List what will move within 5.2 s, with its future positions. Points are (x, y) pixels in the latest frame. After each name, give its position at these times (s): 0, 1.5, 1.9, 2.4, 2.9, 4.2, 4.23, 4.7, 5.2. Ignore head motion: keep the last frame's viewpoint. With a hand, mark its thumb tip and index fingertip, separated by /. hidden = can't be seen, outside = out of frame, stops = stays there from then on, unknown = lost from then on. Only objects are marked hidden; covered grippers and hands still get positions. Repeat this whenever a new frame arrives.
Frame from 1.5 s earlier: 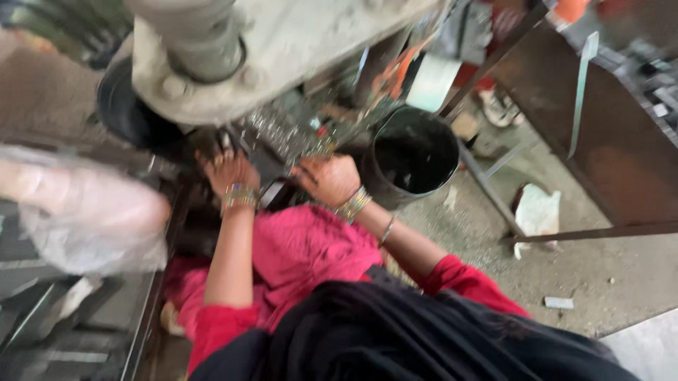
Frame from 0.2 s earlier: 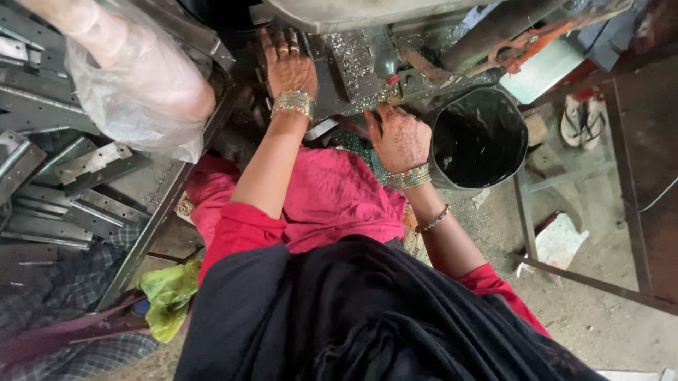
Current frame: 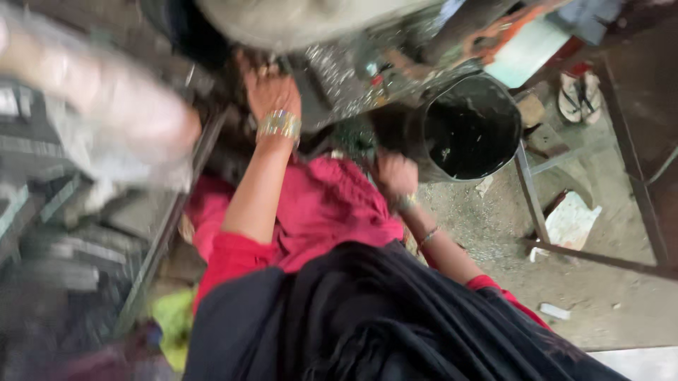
steel hinge with holes: hidden (266, 101) (287, 115) (319, 161) (334, 175) (296, 99) (296, 99) (283, 87) (286, 88)
bent metal pipe lever handle: (371, 164) (323, 144) (330, 141) (353, 139) (349, 145) (358, 138) (356, 141) (343, 141) (344, 143)
left hand: (284, 78)/(277, 76) (273, 124)/(258, 96) (278, 141)/(271, 136) (304, 152)/(299, 151) (329, 164)/(325, 159) (320, 130)/(317, 125) (322, 128)/(317, 125) (303, 116)/(295, 115) (301, 116)/(292, 108)
right hand: (363, 157)/(377, 164) (330, 155)/(336, 144) (338, 159)/(343, 144) (344, 149)/(348, 134) (346, 154)/(349, 143) (356, 147)/(364, 130) (355, 150)/(364, 132) (351, 159)/(367, 147) (352, 159)/(362, 149)

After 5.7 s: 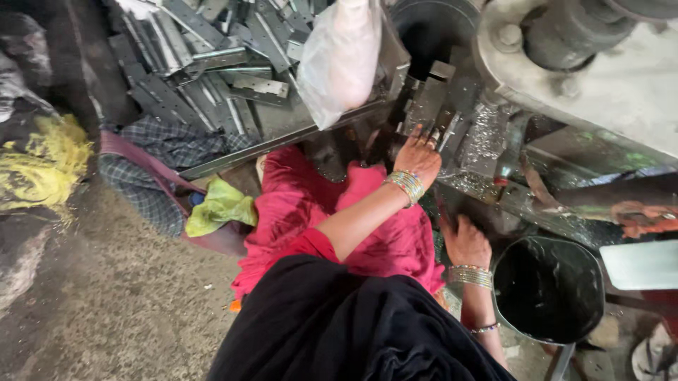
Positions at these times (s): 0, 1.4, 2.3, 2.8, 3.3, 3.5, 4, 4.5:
bent metal pipe lever handle: (446, 214) (456, 201) (456, 202) (460, 200) (459, 203) (458, 200) (447, 199) (435, 241)
left hand: (431, 159)/(429, 152) (420, 172)/(419, 154) (417, 166)/(418, 154) (423, 158)/(419, 153) (425, 168)/(423, 154) (425, 163)/(424, 154) (433, 150)/(428, 143) (434, 158)/(430, 149)
right hand: (443, 224)/(455, 223) (455, 206)/(461, 206) (453, 208)/(461, 206) (457, 205)/(463, 206) (456, 207)/(462, 209) (453, 208)/(461, 209) (444, 218)/(459, 211) (429, 245)/(446, 240)

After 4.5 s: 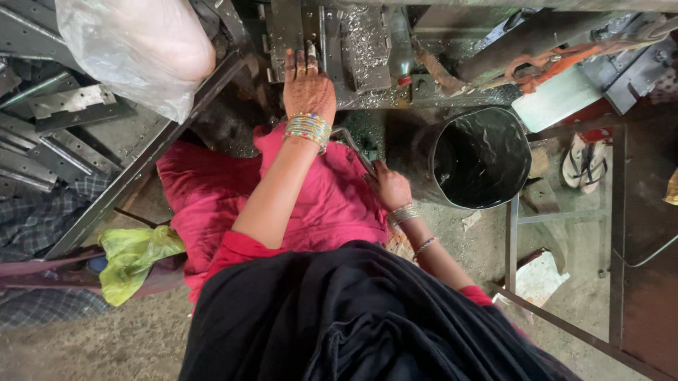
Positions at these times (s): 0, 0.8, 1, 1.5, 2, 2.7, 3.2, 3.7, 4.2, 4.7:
steel hinge with holes: (317, 40) (307, 19) (311, 9) outside outside outside hidden hidden hidden hidden
steel hinge with holes: hidden hidden hidden hidden hidden (77, 93) (328, 65) (322, 43) (324, 48) (326, 54)
bent metal pipe lever handle: (366, 164) (364, 135) (369, 161) (363, 115) (372, 117) (356, 107) (369, 113) (366, 116) (362, 116) (367, 122)
left hand: (325, 80)/(317, 71) (321, 40)/(312, 36) (323, 30)/(314, 30) (241, 116)/(231, 104) (78, 75)/(65, 63) (105, 107)/(103, 89) (307, 63)/(309, 41) (336, 88)/(334, 82) (333, 110)/(332, 92) (334, 112)/(334, 93)
right hand: (362, 171)/(376, 158) (369, 156)/(383, 151) (365, 169)/(376, 159) (379, 112)/(379, 107) (390, 102)/(388, 97) (364, 110)/(370, 98) (370, 113)/(380, 110) (370, 116)/(380, 118) (365, 119)/(377, 119) (371, 133)/(368, 125)

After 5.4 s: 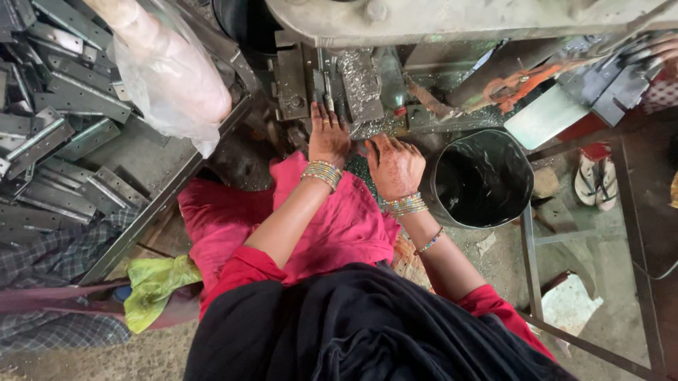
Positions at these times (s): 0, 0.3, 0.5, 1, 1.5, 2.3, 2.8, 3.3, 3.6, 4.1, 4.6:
steel hinge with holes: (324, 93) (324, 93) (326, 93) (328, 109) (316, 116) (304, 109) (322, 102) (322, 90) (325, 106) (325, 103) (321, 91)
bent metal pipe lever handle: (366, 148) (365, 148) (360, 146) (360, 151) (351, 151) (355, 150) (358, 150) (360, 150) (361, 156) (365, 170) (369, 184)
left hand: (343, 132)/(336, 113) (350, 137)/(335, 124) (335, 125)/(329, 116) (331, 155)/(330, 138) (323, 152)/(324, 136) (308, 145)/(306, 127) (326, 135)/(322, 128) (327, 114)/(321, 111) (332, 142)/(323, 129) (329, 137)/(324, 127) (333, 120)/(323, 108)
right hand: (368, 142)/(376, 144) (369, 144)/(378, 147) (368, 143)/(376, 144) (363, 154)/(370, 156) (354, 161)/(358, 159) (340, 164)/(341, 165) (360, 169)/(371, 159) (362, 170)/(376, 153) (368, 180)/(381, 163) (372, 189)/(383, 184) (373, 191)/(384, 182)

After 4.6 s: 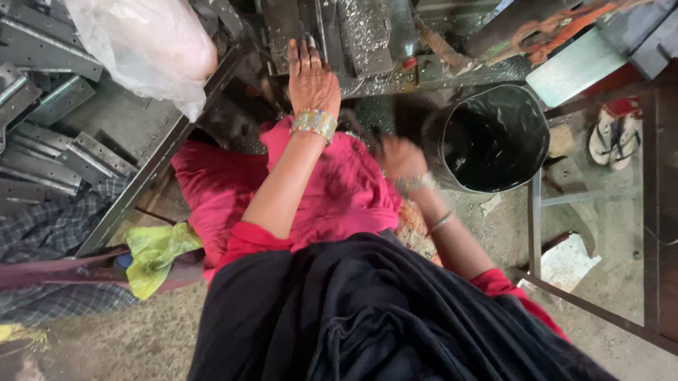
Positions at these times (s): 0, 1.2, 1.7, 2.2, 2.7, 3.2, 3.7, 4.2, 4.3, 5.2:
steel hinge with holes: (315, 34) (309, 12) outside outside (308, 2) (307, 9) (306, 55) (301, 42) (300, 38) (312, 33)
bent metal pipe lever handle: (369, 143) (367, 127) (371, 142) (373, 138) (364, 118) (369, 150) (334, 102) (324, 102) (327, 103) (360, 114)
left hand: (329, 70)/(318, 55) (316, 30)/(308, 26) (321, 16)/(314, 12) (320, 18)/outside (319, 21)/(309, 19) (314, 26)/(304, 7) (298, 103)/(293, 82) (297, 61)/(287, 53) (315, 71)/(309, 59) (318, 69)/(313, 62)
right hand: (373, 151)/(385, 141) (373, 145)/(387, 139) (372, 146)/(386, 136) (376, 145)/(386, 136) (369, 134)/(386, 130) (371, 161)/(383, 153) (340, 122)/(340, 121) (337, 120)/(338, 118) (341, 123)/(342, 122) (358, 126)/(379, 120)

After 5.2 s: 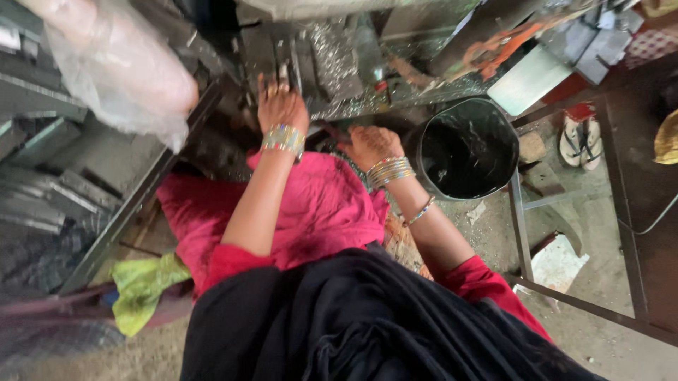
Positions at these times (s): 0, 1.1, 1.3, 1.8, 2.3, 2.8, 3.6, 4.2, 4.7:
steel hinge with holes: (289, 66) (289, 64) (288, 66) (282, 45) hidden hidden hidden hidden hidden
bent metal pipe lever handle: (339, 135) (350, 164) (350, 162) (346, 154) (351, 164) (353, 138) stops
left hand: (297, 97)/(292, 91) (304, 94)/(292, 84) (299, 98)/(292, 88) (297, 65)/(290, 61) unknown
right hand: (338, 146)/(357, 139) (350, 172)/(362, 164) (348, 171)/(362, 168) (355, 161)/(365, 157) (350, 169)/(363, 163) (360, 104)/(359, 107) (337, 101)/(348, 84) (344, 21)/(339, 7) (389, 108)/(381, 96)

